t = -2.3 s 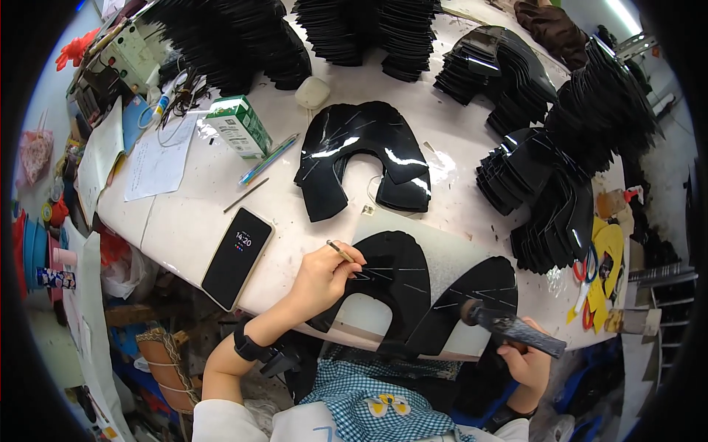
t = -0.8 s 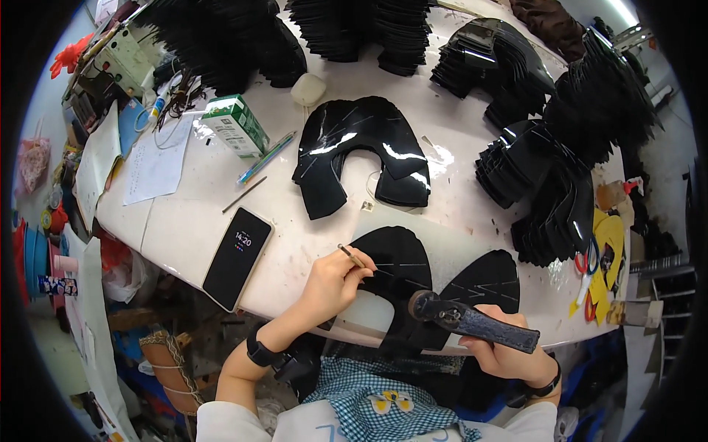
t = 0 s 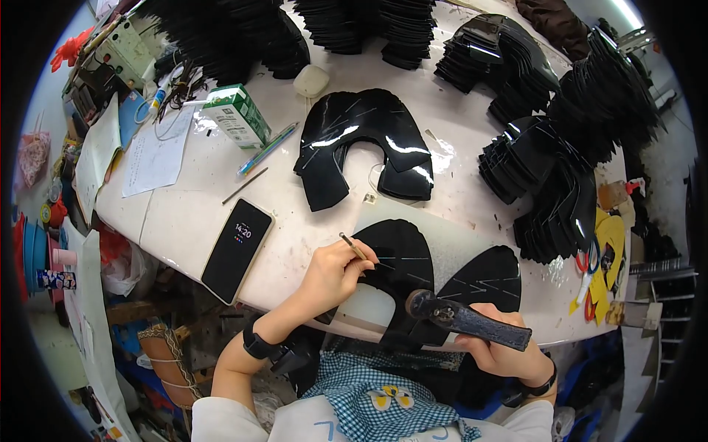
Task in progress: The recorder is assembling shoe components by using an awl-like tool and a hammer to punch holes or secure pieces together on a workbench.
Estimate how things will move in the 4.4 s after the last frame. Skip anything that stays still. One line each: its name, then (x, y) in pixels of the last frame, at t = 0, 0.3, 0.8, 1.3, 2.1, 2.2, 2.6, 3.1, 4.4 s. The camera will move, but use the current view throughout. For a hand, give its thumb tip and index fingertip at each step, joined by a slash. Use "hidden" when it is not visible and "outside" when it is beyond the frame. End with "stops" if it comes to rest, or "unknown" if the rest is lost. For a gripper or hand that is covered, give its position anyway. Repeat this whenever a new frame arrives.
hammer with wooden handle: (468, 320) (467, 321) (509, 342) (505, 319) (504, 350) (505, 350) (506, 348) hidden (547, 331)
thin metal hole punch: (354, 246) (357, 249) (381, 270) (319, 234) (469, 252) (467, 253) (465, 256) (465, 258) (478, 267)
left hand: (366, 261)/(370, 259) (368, 262)/(373, 260) (373, 274)/(378, 271) (340, 247)/(343, 246) (469, 272)/(472, 268) (467, 271)/(471, 268) (468, 271)/(472, 269) (465, 273)/(470, 271) (477, 278)/(483, 281)
right hand: (453, 345)/(461, 318) (453, 346)/(461, 319) (476, 357)/(483, 337) (489, 342)/(496, 318) (492, 364)/(502, 347) (495, 365)/(503, 347) (501, 366)/(506, 341) unknown

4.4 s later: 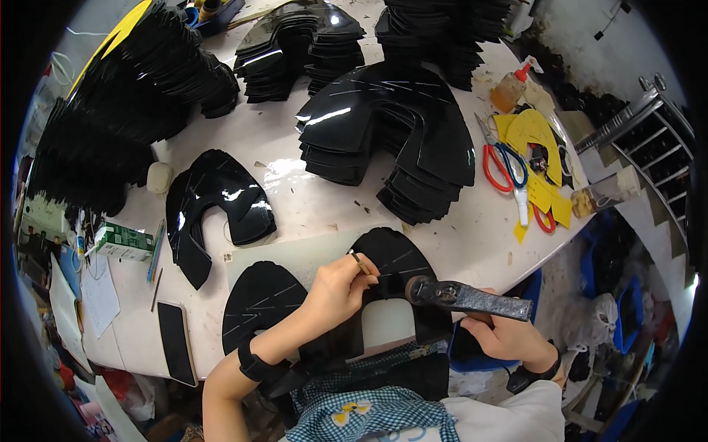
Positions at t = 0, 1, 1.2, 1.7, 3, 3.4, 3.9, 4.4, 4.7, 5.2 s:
hammer with wooden handle: (465, 298) (475, 323) (465, 305) (478, 239) (469, 255) stops
thin metal hole punch: (360, 263) (385, 282) (390, 291) (222, 278) (217, 302) (145, 228) (175, 204) (176, 202) (171, 243) (228, 419)
black U-shaped shoe upper: (264, 294) (264, 294) (264, 294) (264, 294) (415, 47) hidden hidden hidden hidden hidden
black U-shaped shoe upper: (392, 260) (392, 260) (392, 260) (392, 260) (420, 32) hidden hidden hidden hidden hidden
black U-shaped shoe upper: (208, 181) (208, 181) (208, 181) (208, 181) (208, 181) (208, 181) (208, 183) (204, 186) (188, 197) (310, 389)
black U-shaped shoe upper: hidden hidden hidden hidden hidden hidden hidden hidden (196, 194) (276, 404)
left hand: (366, 274)/(372, 274) (378, 290)/(383, 283) (373, 293)/(379, 283) (246, 290)/(250, 288) (238, 299)/(238, 288) (160, 218)/(159, 215) (187, 203)/(170, 205) (186, 207)/(167, 203) (172, 239)/(162, 243) (268, 434)/(260, 410)
right hand: (464, 322)/(463, 298) (483, 345)/(485, 318) (466, 328)/(467, 303) (463, 273)/(471, 249) (480, 77)/(481, 72) (424, 150)/(423, 121) (321, 406)/(286, 381) (322, 365)/(309, 351) (330, 334)/(310, 312) (337, 372)/(324, 369)

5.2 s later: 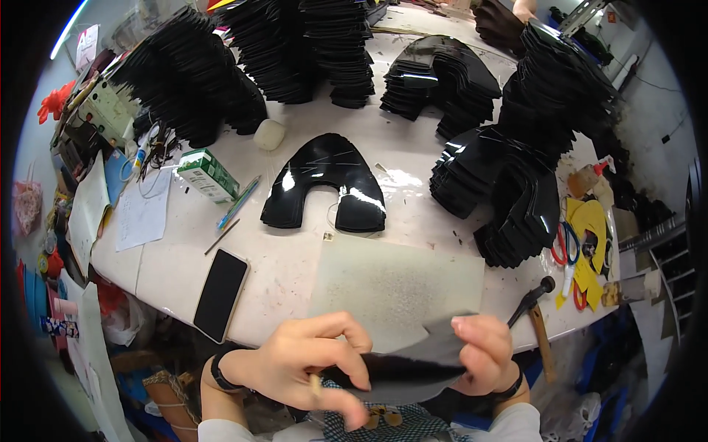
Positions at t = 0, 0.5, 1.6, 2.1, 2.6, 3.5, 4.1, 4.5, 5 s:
hammer with wooden handle: (532, 302) (532, 302) (534, 301) (571, 305) (458, 338) (438, 306) (446, 325) (521, 344) (491, 327)
thin metal hole punch: (316, 386) (310, 308) (316, 282) (310, 274) (314, 274) (295, 265) (326, 281) (350, 295) (311, 274)
black U-shaped shoe upper: (407, 370) (374, 348) (357, 280) stops
black U-shaped shoe upper: (426, 366) (424, 399) (462, 284) stops
left hand: (359, 407)/(363, 381) (343, 326)/(347, 320) (328, 285)/(334, 283) (322, 281)/(325, 280) (324, 283)/(327, 281) (320, 282)/(323, 281) (333, 290)/(336, 290) (343, 298)/(348, 296) (331, 283)/(332, 281)
right hand: (434, 359)/(448, 347) (466, 408)/(467, 396) (533, 322)/(544, 313) (561, 326)/(553, 324) (450, 362)/(450, 343) (423, 340)/(421, 313) (435, 352)/(435, 328) (452, 358)/(454, 338) (479, 353)/(479, 334)

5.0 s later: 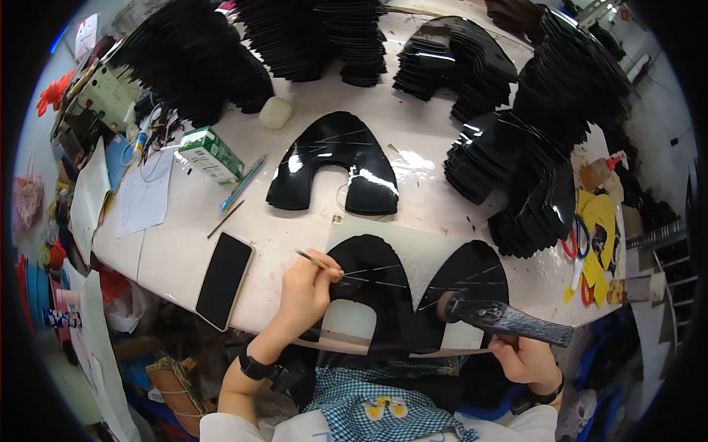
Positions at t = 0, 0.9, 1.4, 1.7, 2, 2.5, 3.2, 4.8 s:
hammer with wooden handle: (501, 318) (538, 318) (545, 313) (614, 349) (583, 301) (560, 314) (553, 321) (569, 319)
thin metal hole punch: (314, 261) (439, 258) (442, 269) (458, 290) (454, 269) (453, 269) (453, 269) (445, 275)
left hand: (335, 270)/(336, 269) (442, 271)/(446, 273) (436, 277)/(448, 278) (445, 291)/(455, 288) (445, 275)/(451, 272) (452, 279)/(458, 279) (446, 276)/(460, 279) (432, 280)/(451, 278)
right hand: (490, 347)/(491, 326) (514, 343)/(519, 324) (520, 339)/(524, 319) (569, 366)/(563, 352) (543, 332)/(551, 307) (535, 339)/(540, 321) (529, 345)/(535, 327) (532, 349)/(543, 329)

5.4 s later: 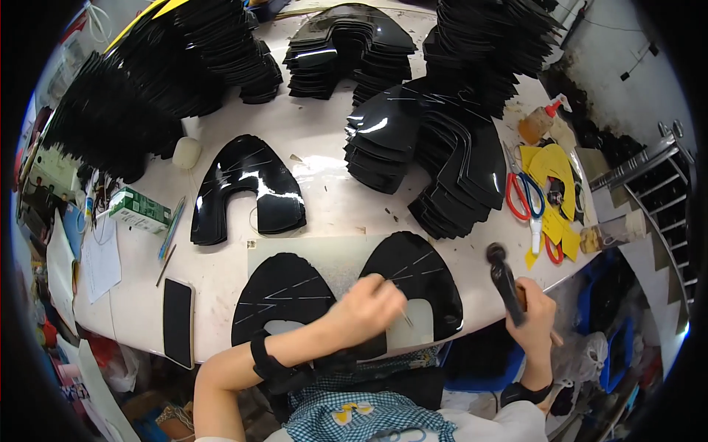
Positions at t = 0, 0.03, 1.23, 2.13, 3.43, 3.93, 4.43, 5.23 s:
hammer with wooden handle: (506, 285) (508, 281) (495, 269) stops
thin metal hole punch: (405, 316) (413, 330) (226, 385) (234, 234) (203, 236) (221, 177) (229, 176) (255, 292)
black U-shaped shoe upper: (284, 288) (284, 288) (322, 349) hidden hidden hidden hidden hidden
black U-shaped shoe upper: (409, 266) (409, 266) (491, 424) hidden hidden hidden hidden hidden
black U-shaped shoe upper: (246, 164) (246, 164) (246, 164) (246, 164) (289, 241) (422, 361) (399, 409) (394, 282)
black U-shaped shoe upper: hidden hidden hidden hidden (218, 168) (246, 166) (245, 164) (294, 293)
left hand: (386, 301)/(393, 299) (394, 307)/(401, 309) (268, 379)/(253, 356) (243, 239)/(240, 239) (222, 243)/(226, 230) (227, 181)/(215, 183) (221, 187)/(212, 181) (271, 305)/(262, 293)
right hand: (506, 298)/(513, 284) (515, 289)/(524, 279) (547, 379)/(530, 379) (490, 117)/(512, 100) (332, 245)/(326, 240) (456, 337)/(466, 319) (460, 362)/(468, 352) (409, 264)/(414, 243)

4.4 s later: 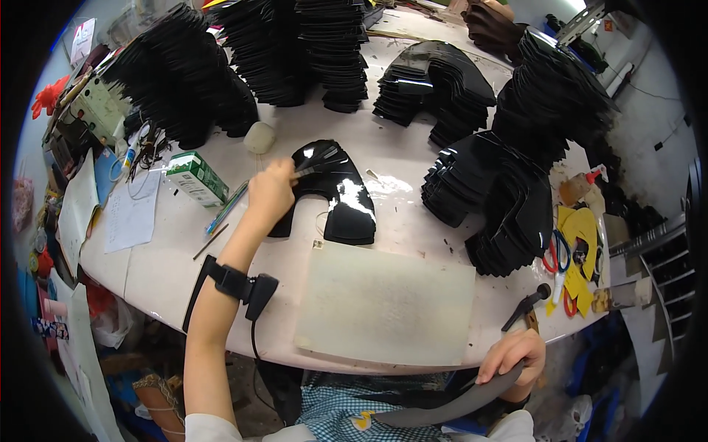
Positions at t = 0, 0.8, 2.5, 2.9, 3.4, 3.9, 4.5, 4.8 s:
hammer with wooden handle: (527, 307) (527, 307) (552, 304) (507, 319) (440, 332) (446, 321) (439, 332) (482, 354)
thin metal hole punch: (303, 172) (308, 288) (314, 287) (315, 287) (337, 307) (311, 291) (331, 303) (346, 318)
black U-shaped shoe upper: (465, 402) (452, 305) (422, 301) stops
black U-shaped shoe upper: (324, 166) (353, 298) stops
left hand: (292, 180)/(284, 172) (321, 304)/(315, 291) (326, 301)/(327, 295) (327, 299)/(328, 295) (334, 309)/(336, 305) (324, 300)/(325, 298) (340, 310)/(340, 309) (336, 316)/(344, 314)
right hand: (495, 378)/(502, 371) (455, 293)/(462, 275) (537, 321)/(535, 323) (493, 347)/(497, 332) (431, 359)/(429, 344) (434, 349)/(434, 324) (434, 358)/(434, 336) (444, 376)/(442, 353)

